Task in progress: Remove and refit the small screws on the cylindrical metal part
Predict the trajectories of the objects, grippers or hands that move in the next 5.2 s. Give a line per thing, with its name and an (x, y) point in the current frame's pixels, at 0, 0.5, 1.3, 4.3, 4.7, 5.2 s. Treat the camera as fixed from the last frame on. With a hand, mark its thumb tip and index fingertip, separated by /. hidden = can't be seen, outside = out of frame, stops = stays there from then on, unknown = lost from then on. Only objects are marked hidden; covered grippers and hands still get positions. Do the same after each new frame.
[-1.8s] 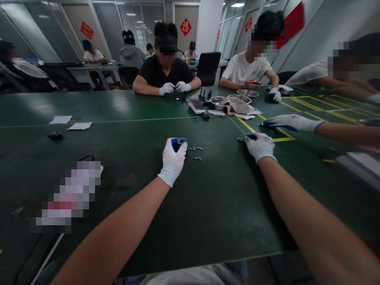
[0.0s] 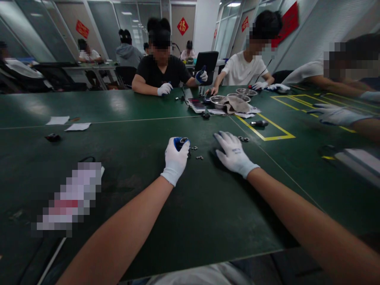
black cylindrical metal part: (184, 142) (184, 142) (174, 139) (190, 107) stops
black cylindrical metal part: (261, 124) (261, 124) (261, 124) (253, 120) (229, 123) (204, 143)
small silver fitting: (224, 143) (239, 139) hidden hidden hidden hidden
left hand: (188, 141)/(184, 142) (187, 141)/(183, 142) (178, 137)/(174, 138) (174, 137)/(175, 130) (180, 142)/(179, 132) (187, 148)/(188, 152)
right hand: (217, 149)/(216, 134) (196, 158)/(194, 146) (230, 136)/(234, 128) (245, 123)/(253, 117) (222, 126)/(229, 113) (193, 145)/(201, 135)

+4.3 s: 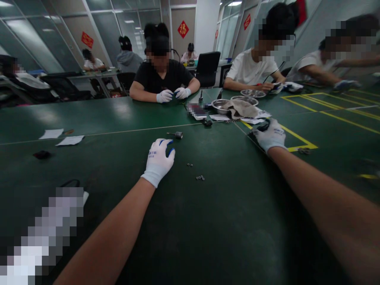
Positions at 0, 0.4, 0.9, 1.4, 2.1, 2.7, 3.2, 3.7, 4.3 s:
black cylindrical metal part: (263, 127) (236, 135) (204, 170) (206, 168) (197, 173) (229, 158) (219, 155) (182, 166) (178, 165)
black end cap: hidden hidden hidden (187, 189) (176, 200) (165, 161) (183, 142) stops
small metal core with rod: hidden hidden hidden hidden hidden (217, 170) (257, 149) stops
left hand: (172, 150)/(172, 141) (178, 157)/(177, 145) (185, 165)/(187, 169) (190, 169)/(190, 166) (186, 157)/(186, 157) (169, 148)/(169, 144) (172, 144)/(169, 137) (184, 164)/(184, 151) (181, 162)/(181, 153)
right hand: (253, 130)/(263, 122) (226, 136)/(234, 121) (192, 162)/(201, 149) (197, 160)/(203, 150) (197, 165)/(196, 156) (222, 146)/(228, 138) (207, 151)/(213, 143) (200, 162)/(198, 150) (190, 163)/(190, 161)

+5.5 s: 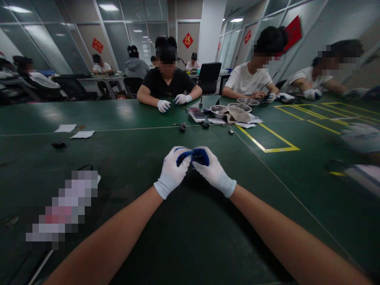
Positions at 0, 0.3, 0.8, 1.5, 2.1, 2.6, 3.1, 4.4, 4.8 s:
black cylindrical metal part: (185, 158) (195, 159) (196, 159) (189, 167) (191, 171) (191, 172) (191, 178) (187, 178) (188, 175)
left hand: (190, 156)/(192, 153) (197, 159)/(199, 154) (195, 154)/(196, 150) (182, 163)/(180, 158) (184, 167)/(183, 160) (185, 166)/(183, 160) (190, 180)/(190, 184) (187, 182)/(185, 190) (186, 181)/(185, 179)
right hand: (190, 162)/(192, 153) (191, 164)/(197, 155) (190, 161)/(190, 153) (184, 171)/(184, 165) (184, 175)/(185, 172) (185, 177)/(187, 172) (184, 183)/(183, 177) (184, 190)/(182, 184) (185, 185)/(182, 180)

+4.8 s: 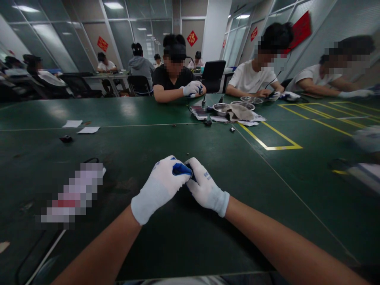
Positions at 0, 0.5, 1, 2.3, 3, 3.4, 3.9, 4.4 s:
left hand: (187, 174)/(186, 172) (187, 173)/(187, 173) (187, 171)/(188, 175) (188, 173)/(187, 174) (189, 169)/(195, 161) (190, 175)/(195, 172) (187, 167)/(190, 164) (187, 167)/(190, 161)
right hand: (186, 178)/(184, 173) (187, 178)/(184, 172) (187, 180)/(185, 172) (185, 179)/(184, 174) (191, 173)/(191, 162) (190, 177)/(188, 165) stops

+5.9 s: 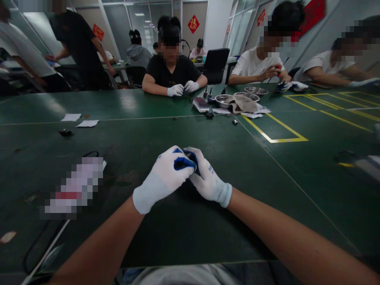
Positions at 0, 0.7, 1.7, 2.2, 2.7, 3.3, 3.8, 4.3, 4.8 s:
black cylindrical metal part: (192, 164) (192, 163) (205, 153) (204, 154) (200, 159) (195, 167) (192, 163) (214, 147) (206, 151)
left hand: (192, 167)/(192, 167) (190, 165)/(189, 165) (179, 154)/(181, 148) (185, 149)/(186, 147) (185, 156)/(184, 149) (193, 168)/(195, 171) (189, 164)/(188, 159) (192, 164)/(194, 158) (186, 157)/(188, 155)
right hand: (187, 171)/(182, 152) (188, 169)/(182, 149) (199, 155)/(199, 148) (200, 155)/(199, 150) (196, 164)/(196, 159) (188, 171)/(189, 169) (189, 168)/(189, 167) (207, 150)/(209, 145) (200, 157)/(200, 149)

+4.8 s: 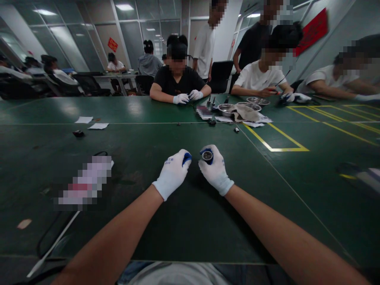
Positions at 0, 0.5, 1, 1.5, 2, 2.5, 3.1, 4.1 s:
black cylindrical metal part: (207, 156) (201, 163) (198, 170) (198, 172) (198, 170) (199, 164) (189, 159) (190, 166)
small metal core with rod: (236, 130) (236, 130) (236, 130) (236, 130) (236, 130) (236, 130) (236, 131) (195, 113)
left hand: (188, 161)/(190, 159) (195, 166)/(198, 160) (195, 171)/(197, 175) (197, 173)/(196, 179) (199, 171)/(198, 163) (204, 170)/(199, 158) (194, 162)/(189, 153) (196, 170)/(191, 159)
right hand: (201, 161)/(202, 154) (195, 165)/(197, 163) (189, 173)/(192, 173) (190, 175)/(191, 175) (192, 173)/(192, 164) (192, 172)/(202, 143) (229, 135)/(238, 129) (187, 126)/(192, 118)

